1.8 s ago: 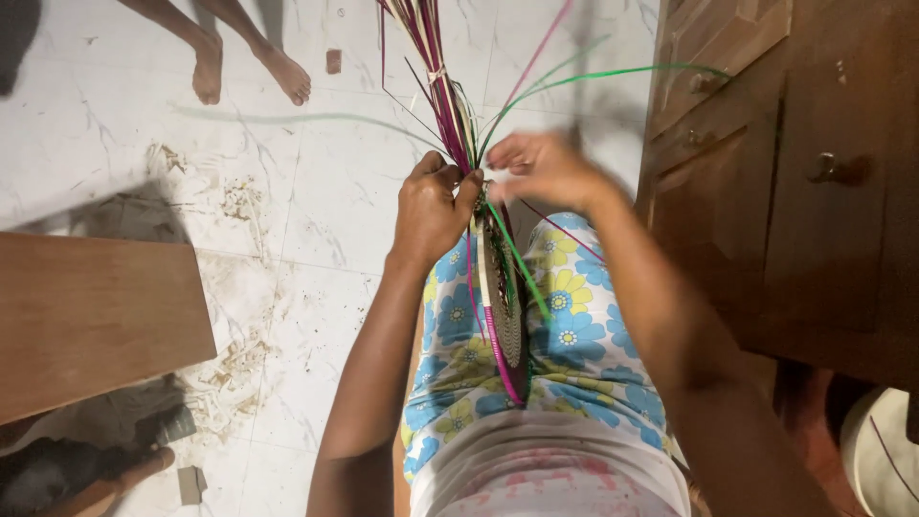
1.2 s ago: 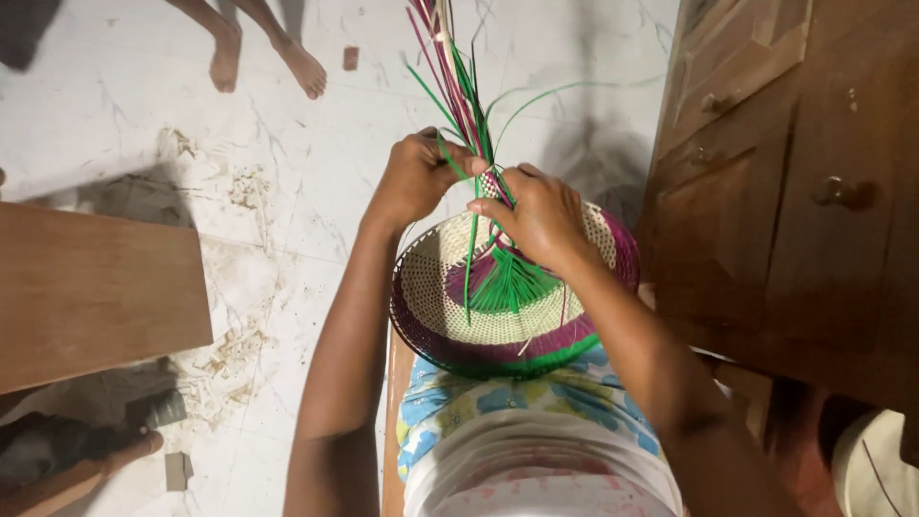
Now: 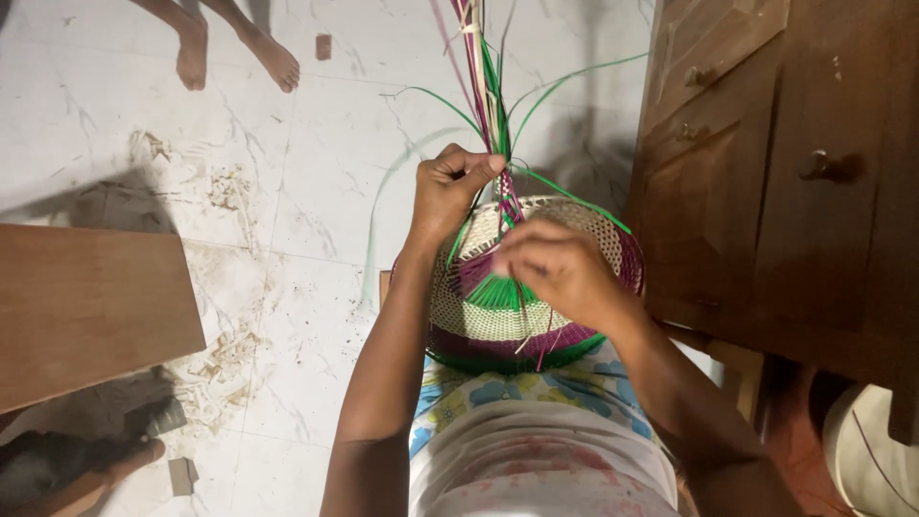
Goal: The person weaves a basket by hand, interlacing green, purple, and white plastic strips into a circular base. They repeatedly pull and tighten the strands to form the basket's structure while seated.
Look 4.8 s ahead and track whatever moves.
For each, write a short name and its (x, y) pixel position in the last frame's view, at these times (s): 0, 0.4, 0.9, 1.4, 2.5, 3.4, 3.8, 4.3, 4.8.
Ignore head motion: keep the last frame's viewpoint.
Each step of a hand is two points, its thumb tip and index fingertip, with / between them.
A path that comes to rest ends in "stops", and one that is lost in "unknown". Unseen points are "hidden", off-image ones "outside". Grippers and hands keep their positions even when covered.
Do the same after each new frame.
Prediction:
green, purple and white woven basket piece: (514, 266) (515, 261) (530, 266) (535, 267) (563, 283) (507, 269) (515, 267) (508, 268) (508, 271)
left hand: (499, 160)/(493, 164) (516, 165)/(509, 166) (533, 170)/(526, 175) (543, 168)/(523, 174) (574, 195)/(551, 213) (503, 172)/(491, 163) (514, 172)/(508, 178) (506, 182)/(498, 177) (492, 173)/(497, 179)
right hand: (500, 263)/(500, 261) (528, 191)/(521, 190) (539, 117)/(550, 94) (592, 176)/(588, 174) (537, 235)/(574, 150) (495, 170)/(508, 140) (514, 164)/(507, 160) (494, 190)/(503, 152) (507, 168)/(513, 160)

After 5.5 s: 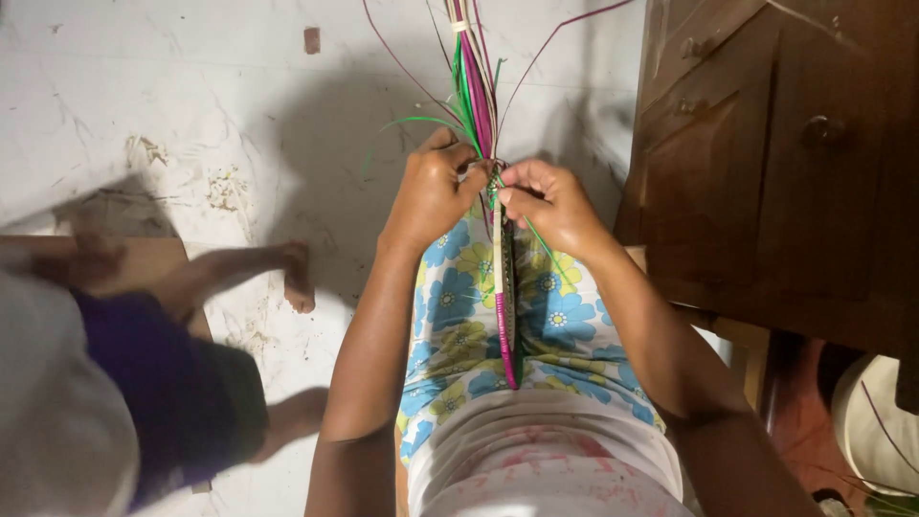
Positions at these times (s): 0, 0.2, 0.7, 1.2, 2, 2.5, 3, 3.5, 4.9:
green, purple and white woven basket piece: (501, 261) (505, 263) (493, 260) (470, 254) (476, 266) (485, 267) (475, 269) (488, 271) (491, 269)
left hand: (488, 168)/(480, 166) (496, 178)/(486, 165) (467, 170)/(457, 178) (428, 162)/(425, 159) (436, 174)/(450, 165) (451, 181)/(458, 175) (449, 182)/(454, 177) (470, 190)/(469, 184) (466, 176)/(463, 186)
right hand: (503, 195)/(502, 189) (509, 167)/(500, 169) (475, 183)/(469, 178) (433, 194)/(452, 181) (442, 127)/(437, 131) (426, 164)/(424, 170) (460, 206)/(458, 193) (440, 131)/(448, 121) (474, 191)/(478, 197)

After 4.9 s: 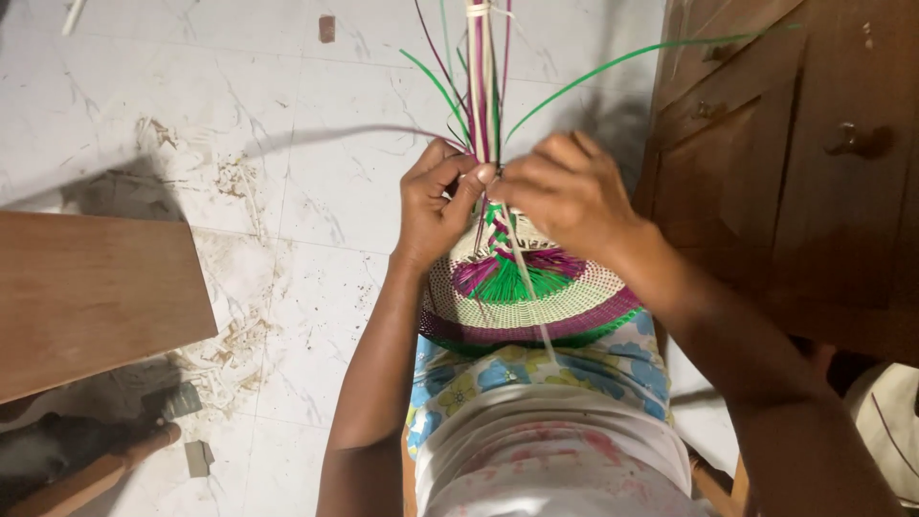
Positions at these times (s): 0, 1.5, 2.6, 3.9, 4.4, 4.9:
green, purple and white woven basket piece: (511, 261) (546, 269) (493, 265) (494, 260) (492, 255) (489, 232)
left hand: (490, 168)/(487, 177) (544, 181)/(512, 184) (470, 157)/(460, 162) (470, 155)/(461, 164) (471, 154)/(454, 165) (441, 122)/(430, 129)
right hand: (500, 182)/(502, 189) (552, 149)/(550, 158) (468, 165)/(485, 135) (481, 176)/(485, 167) (488, 97)/(488, 112) (444, 175)/(463, 149)

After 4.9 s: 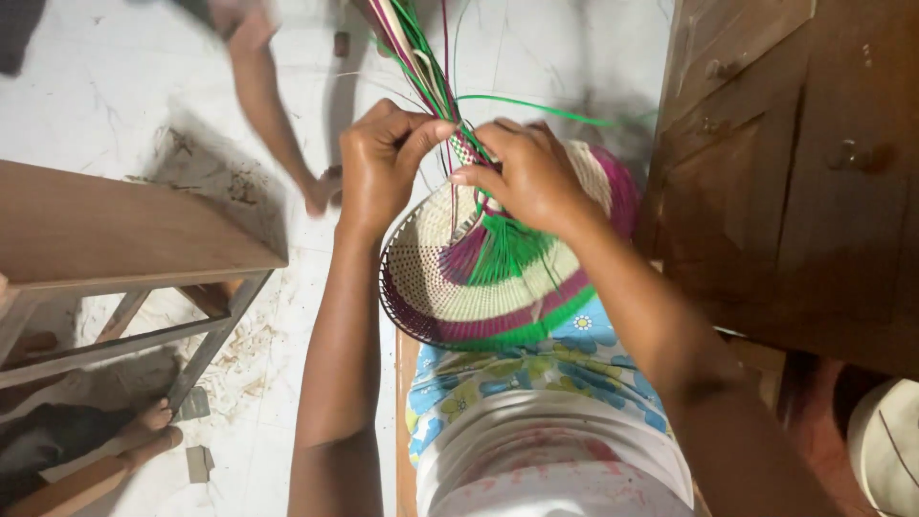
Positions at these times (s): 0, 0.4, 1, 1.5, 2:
green, purple and white woven basket piece: (500, 237) (523, 256) stops
left hand: (456, 130)/(445, 137) (502, 148)/(493, 148) (503, 151)/(498, 154) (519, 163)/(512, 159) (511, 150)/(503, 158)
right hand: (456, 181)/(475, 156) (495, 191)/(531, 123) (505, 215)/(495, 212) (510, 110)/(520, 101) (501, 273)/(495, 260)

